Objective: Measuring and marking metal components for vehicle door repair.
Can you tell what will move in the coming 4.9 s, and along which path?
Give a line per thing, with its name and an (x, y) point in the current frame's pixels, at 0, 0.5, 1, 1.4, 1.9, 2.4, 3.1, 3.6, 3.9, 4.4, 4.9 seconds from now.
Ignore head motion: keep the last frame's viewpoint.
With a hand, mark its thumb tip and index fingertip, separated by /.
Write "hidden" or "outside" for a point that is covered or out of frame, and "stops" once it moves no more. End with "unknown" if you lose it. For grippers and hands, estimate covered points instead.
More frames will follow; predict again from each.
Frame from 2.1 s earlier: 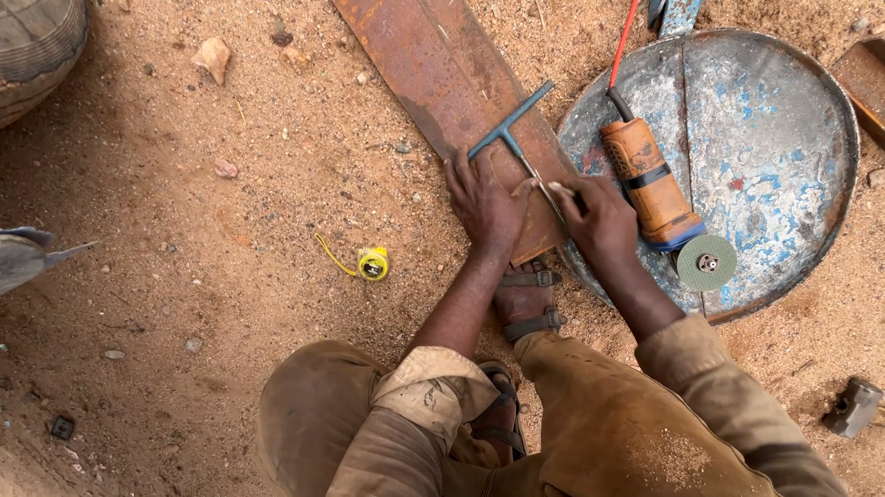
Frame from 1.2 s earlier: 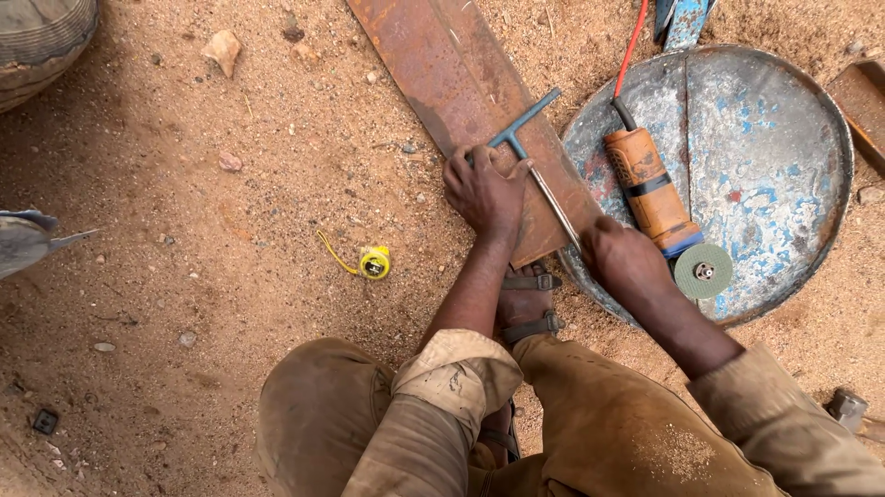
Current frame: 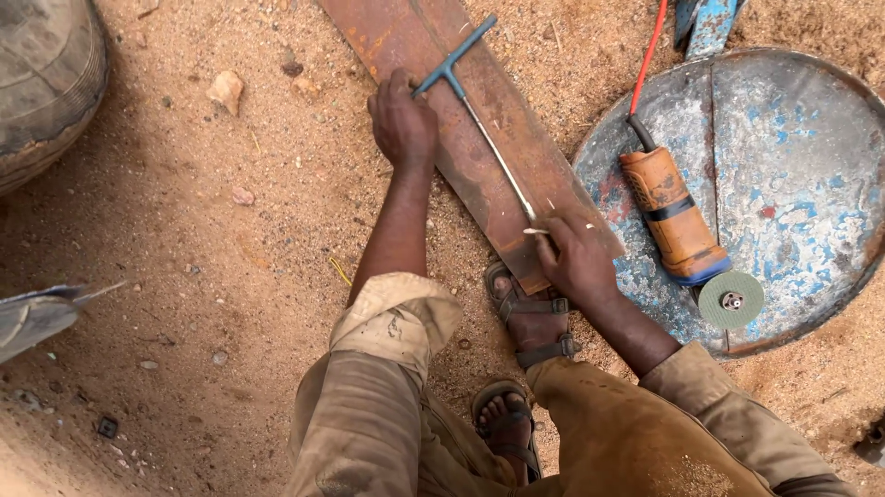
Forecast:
T-handle socket wrench with blue handle: (474, 117) (487, 124) (497, 123) (493, 122) (499, 128) (506, 142) (502, 143) (495, 132) (495, 131) (497, 122) (471, 81)
white chalk stick: (539, 231) (558, 241) (563, 241) (559, 243) (561, 246) (548, 174) (543, 162) (493, 125) (527, 177) (583, 262) hidden
left hand: (425, 99)/(414, 83) (433, 112)/(426, 100) (440, 108)/(437, 97) (440, 105)/(438, 97) (488, 113)/(439, 92) (494, 121)/(438, 97) (487, 123)/(436, 95) (482, 121)/(432, 92) (476, 121)/(435, 93) (452, 106)/(442, 94) (424, 59)/(409, 49)
right hand: (539, 240)/(541, 226) (556, 248)/(562, 235) (562, 249)/(566, 235) (559, 251)/(564, 238) (562, 253)/(564, 240) (551, 176)/(548, 169) (546, 167)/(547, 154) (494, 129)/(502, 125) (556, 191)/(549, 189) (582, 266)/(577, 266) (525, 194)/(541, 186)

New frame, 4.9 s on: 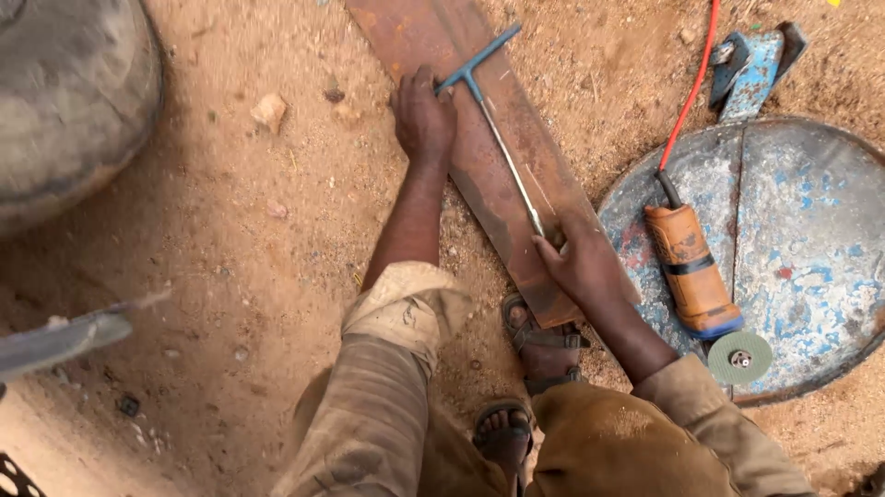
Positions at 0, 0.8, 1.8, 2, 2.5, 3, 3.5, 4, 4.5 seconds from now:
T-handle socket wrench with blue handle: (494, 130) (486, 121) (479, 130) (477, 130) (483, 134) (480, 129) (478, 126) (484, 110) (483, 113)
white chalk stick: hidden hidden (467, 110) (472, 111) (508, 173) (543, 232) (540, 179) (529, 178) (526, 106)
left hand: (449, 102)/(436, 92) (444, 100)/(433, 93) (438, 106)/(430, 100) (438, 106)/(430, 102) (441, 108)/(433, 105) (440, 108)/(430, 99) (436, 112)/(426, 106) (445, 86)/(426, 69) (440, 87)/(427, 76)
right hand: (537, 244)/(553, 238) (532, 217)/(548, 209) (468, 114)/(475, 107) (476, 117)/(484, 109) (506, 153)/(527, 171) (552, 221)/(544, 227) (523, 188)/(535, 176) (514, 181)/(530, 170) (529, 111)/(516, 102)

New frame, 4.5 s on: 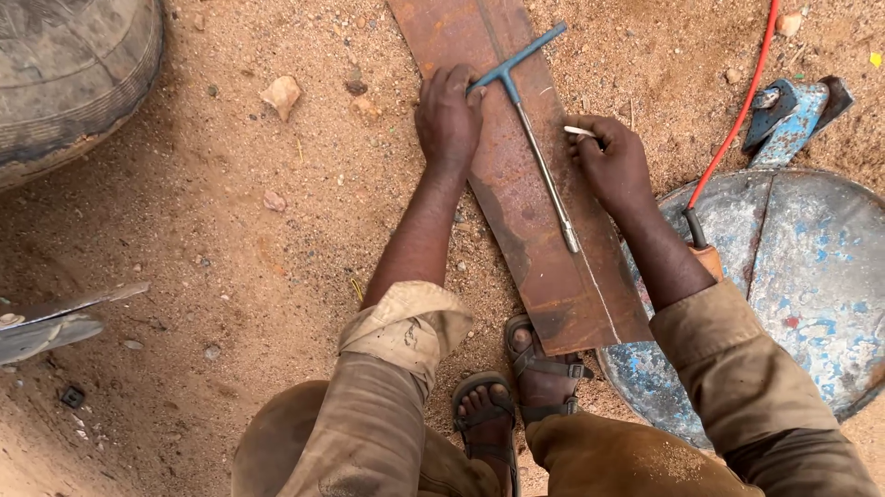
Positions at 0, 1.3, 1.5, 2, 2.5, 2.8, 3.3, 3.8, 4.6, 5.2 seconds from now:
T-handle socket wrench with blue handle: (527, 130) (522, 131) (523, 130) (524, 132) (527, 129) (533, 127) (532, 119) (520, 124) (363, 141) (374, 131)
white chalk stick: (578, 131) (527, 110) (527, 109) (579, 149) (640, 194) (598, 138) (618, 95) (645, 159) (688, 262) (810, 285)
left hand: (485, 95)/(472, 82) (479, 91)/(470, 82) (479, 91)/(472, 87) (480, 93)/(464, 78) (461, 162)/(454, 169) (480, 180)/(464, 184) (483, 176)/(466, 179) (483, 176)/(468, 178) (312, 182)/(305, 187) (560, 222)/(516, 207)
right hand: (581, 138)/(567, 125) (530, 110)/(532, 105) (529, 110)/(532, 105) (555, 180)/(558, 185) (636, 164)/(639, 186) (596, 128)/(598, 115) (612, 104)/(603, 92) (531, 110)/(527, 108) (721, 277)/(720, 267) (829, 392)/(791, 382)

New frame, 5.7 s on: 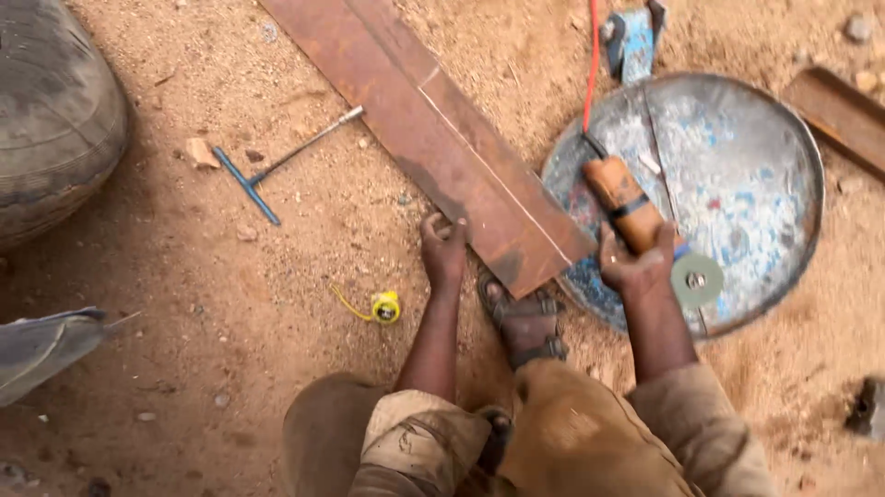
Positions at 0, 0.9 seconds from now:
left hand: (461, 214)/(442, 211) (515, 269)/(510, 245)

